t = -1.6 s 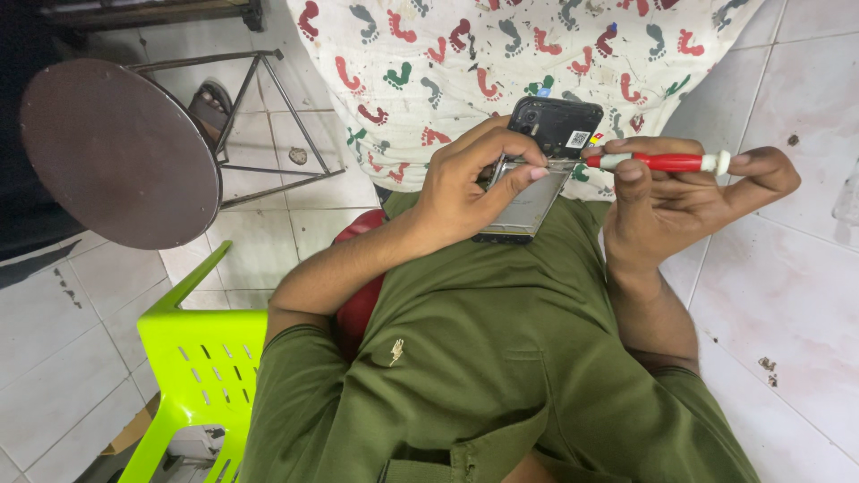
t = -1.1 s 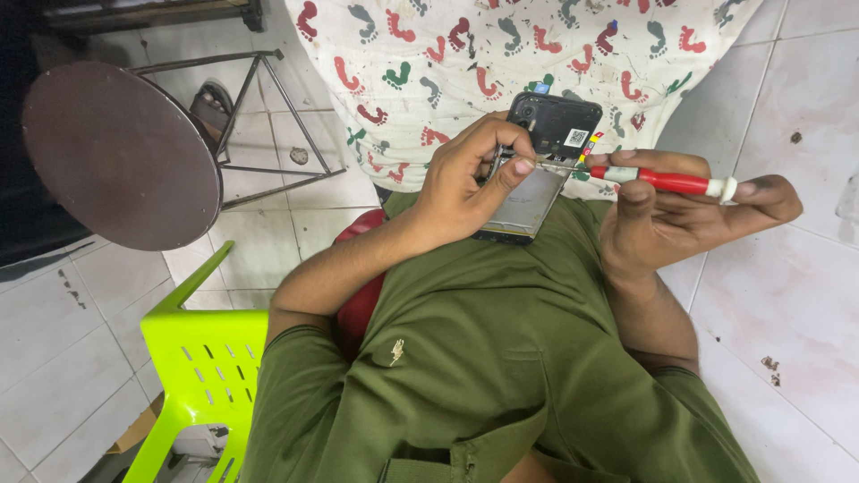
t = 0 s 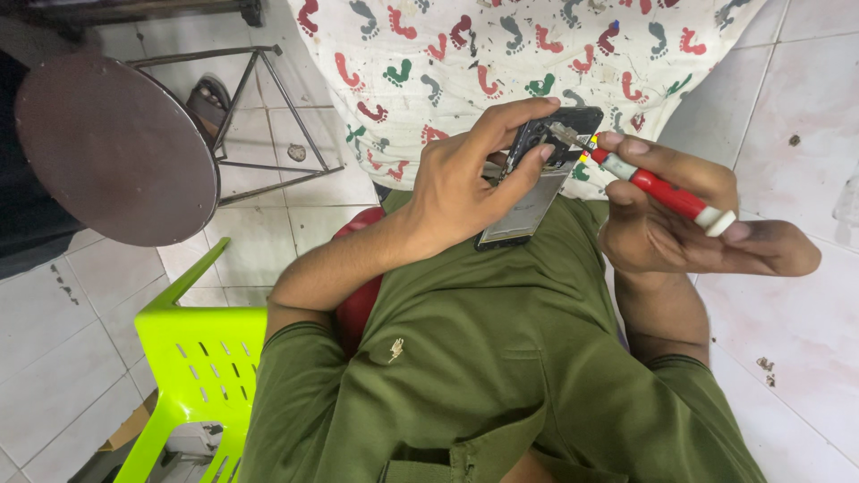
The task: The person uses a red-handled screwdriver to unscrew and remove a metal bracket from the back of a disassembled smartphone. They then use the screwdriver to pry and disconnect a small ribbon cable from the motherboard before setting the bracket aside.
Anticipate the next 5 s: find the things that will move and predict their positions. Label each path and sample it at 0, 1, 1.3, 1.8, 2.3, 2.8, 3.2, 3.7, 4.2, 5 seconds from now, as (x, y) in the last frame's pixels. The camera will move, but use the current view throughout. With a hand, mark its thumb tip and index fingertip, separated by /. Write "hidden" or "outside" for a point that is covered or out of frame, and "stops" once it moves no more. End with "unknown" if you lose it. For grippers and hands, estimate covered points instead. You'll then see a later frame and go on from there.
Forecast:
red-handled screwdriver: (642, 178) (636, 171) (642, 179) (629, 182) (630, 185) (630, 176) (666, 148) (650, 167) (651, 171) (651, 160)
left hand: (545, 154)/(547, 99) (538, 166)/(517, 79) (544, 163)/(503, 59) (548, 165)/(505, 65) (546, 171)/(505, 73) (540, 164)/(507, 72) (541, 164)/(549, 127) (535, 153)/(539, 142) (531, 162)/(540, 142) (535, 168)/(536, 151)
right hand: (614, 169)/(690, 153) (605, 163)/(728, 203) (597, 154)/(716, 190) (594, 162)/(699, 203) (606, 178)/(704, 218) (596, 165)/(710, 210) (656, 151)/(758, 156) (641, 170)/(742, 172) (641, 173)/(743, 176) (652, 159)/(742, 156)

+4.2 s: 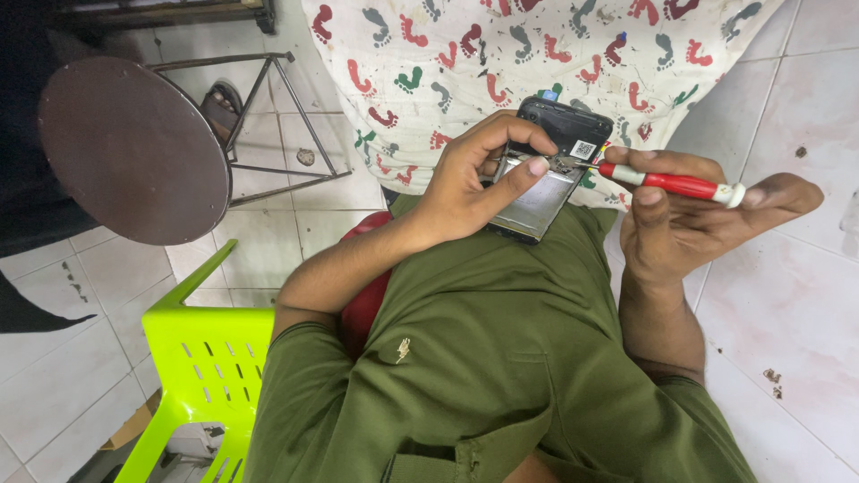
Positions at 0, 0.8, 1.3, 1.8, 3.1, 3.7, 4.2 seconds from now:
red-handled screwdriver: (654, 180) (654, 169) (657, 173) (649, 179) (636, 209) (635, 203) (642, 202)
left hand: (537, 169)/(545, 150) (541, 175)/(542, 158) (536, 174)/(537, 164) (534, 165)/(539, 156) (529, 154)/(541, 152) (532, 151)/(542, 145) (537, 148)/(534, 96)
right hand: (643, 181)/(743, 186) (654, 168)/(742, 167) (659, 172)/(749, 165) (644, 184)/(730, 188) (628, 204)/(682, 215) (625, 205)/(692, 219) (628, 198)/(698, 233)

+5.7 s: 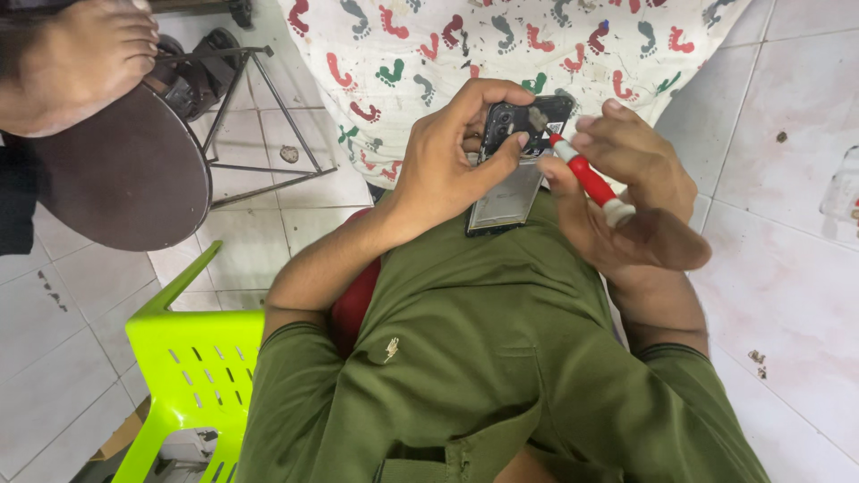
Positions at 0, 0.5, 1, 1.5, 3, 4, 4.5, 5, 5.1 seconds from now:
disassembled black smartphone: (518, 165) (516, 167) (513, 166) (513, 167) (497, 152) (490, 155) stops
red-handled screwdriver: (580, 168) (572, 166) (571, 141) (588, 139) (632, 151) (606, 146) (570, 160) stops
left hand: (520, 142)/(520, 96) (519, 140)/(518, 94) (514, 138)/(516, 92) (513, 136)/(513, 90) (515, 126)/(495, 70) (512, 122)/(489, 81) (517, 127)/(492, 85) stops
right hand: (542, 154)/(580, 145) (551, 154)/(567, 139) (544, 146)/(628, 161) (551, 137)/(649, 159) (616, 150)/(693, 169) (586, 147)/(659, 166) (535, 156)/(611, 169) (543, 166)/(608, 187) (540, 163)/(608, 189)

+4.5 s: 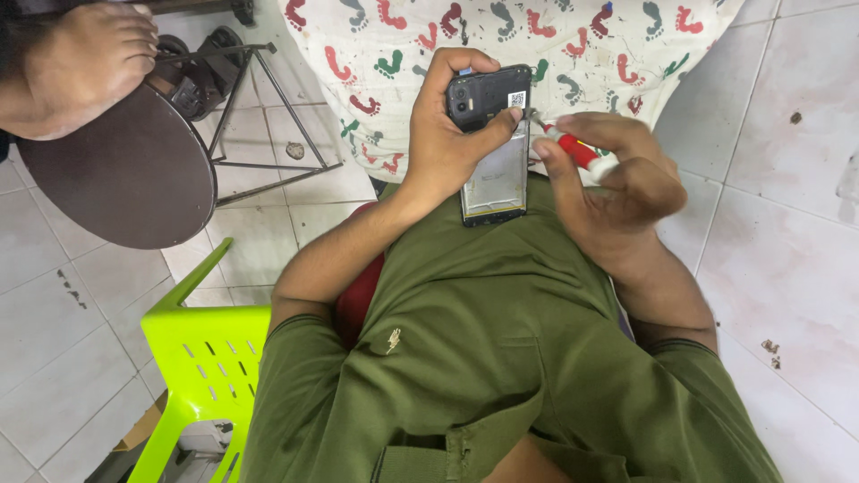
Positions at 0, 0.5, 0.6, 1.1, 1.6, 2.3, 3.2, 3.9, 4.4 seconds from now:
red-handled screwdriver: (570, 145) (567, 150) (570, 149) (649, 114) (644, 132) (653, 143) (645, 139) (622, 137) (596, 125)
left hand: (518, 115)/(492, 72) (518, 118)/(495, 76) (517, 116)/(496, 73) (534, 143)/(537, 114) (531, 136)/(526, 127) (516, 132)/(514, 130) (528, 135)/(526, 123) (529, 131)/(494, 73) (528, 133)/(494, 76)
right hand: (535, 143)/(612, 153) (543, 152)/(609, 172) (541, 150)/(610, 174) (641, 112)/(738, 108) (637, 131)/(734, 128) (642, 147)/(751, 130) (630, 148)/(638, 148) (593, 146)/(708, 149) (554, 129)/(662, 148)

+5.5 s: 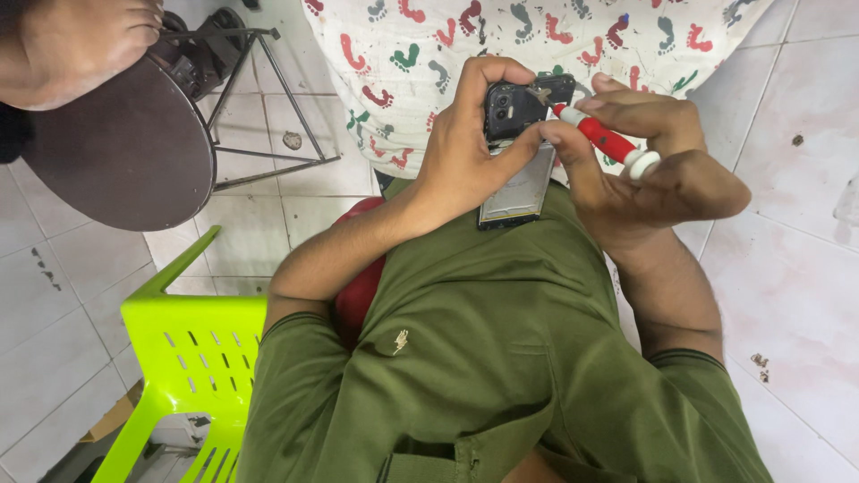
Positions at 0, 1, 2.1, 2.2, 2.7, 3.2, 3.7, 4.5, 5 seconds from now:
red-handled screwdriver: (595, 130) (577, 127) (657, 133) (654, 143) (654, 146) (653, 148) (649, 150) (643, 155) (643, 158)
left hand: (539, 130)/(519, 74) (535, 127)/(513, 75) (543, 141)/(544, 123) (542, 141)/(541, 123) (540, 145)/(544, 124) (544, 146)/(540, 131) (546, 145)/(538, 133) (544, 149)/(544, 133) (545, 149)/(536, 134)
right hand: (547, 123)/(631, 124) (547, 123)/(635, 143) (651, 138)/(747, 135) (644, 151)/(740, 147) (637, 157)/(733, 148) (641, 158)/(732, 156) (642, 158)/(729, 159) (634, 165)/(723, 164) (632, 163)/(724, 169)

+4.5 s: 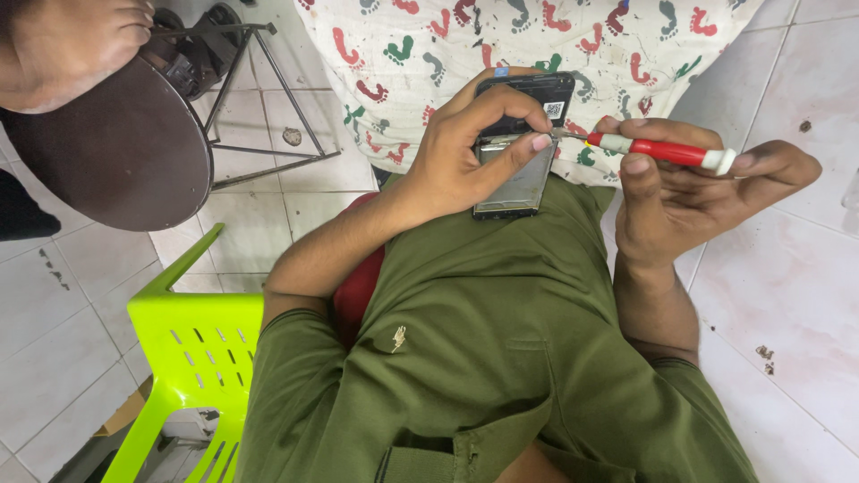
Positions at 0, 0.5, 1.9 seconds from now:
red-handled screwdriver: (642, 146) (641, 149) (650, 168)
right hand: (632, 157)/(723, 155) (630, 155)/(724, 160) (628, 164)/(736, 171)

